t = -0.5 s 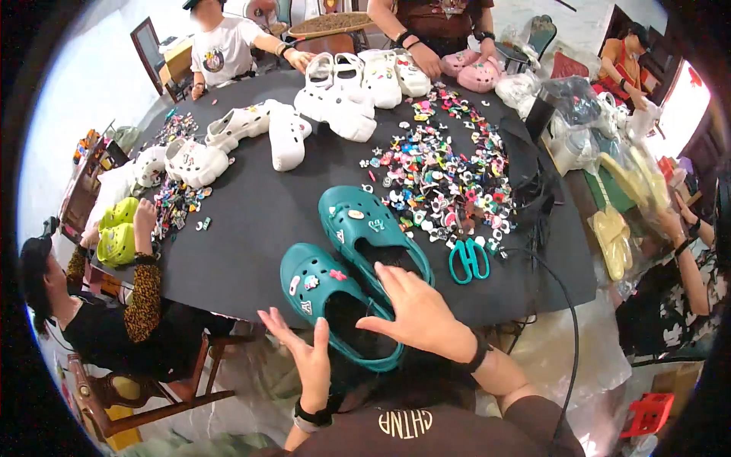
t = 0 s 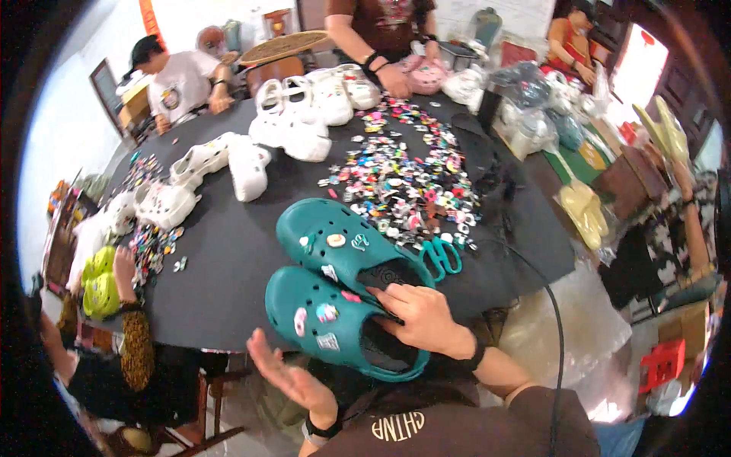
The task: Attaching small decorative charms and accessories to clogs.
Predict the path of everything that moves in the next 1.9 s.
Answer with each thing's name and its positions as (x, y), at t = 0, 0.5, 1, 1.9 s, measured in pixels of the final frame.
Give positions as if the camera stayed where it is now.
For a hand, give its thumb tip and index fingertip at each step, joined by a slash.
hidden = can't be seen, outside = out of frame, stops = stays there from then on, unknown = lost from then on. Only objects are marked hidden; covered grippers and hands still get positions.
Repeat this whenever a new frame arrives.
teal clog with charms: (343, 324) (526, 377) (596, 296) (572, 174)
teal clog with charms: (348, 249) (548, 310) (622, 269) (612, 193)
left hand: (290, 367)/(250, 342) (344, 303)/(316, 281) (364, 291)/(337, 271) (359, 290)/(343, 274)
right hand: (385, 322)/(376, 294) (559, 383)/(559, 355) (608, 311)/(617, 301) (584, 226)/(580, 223)

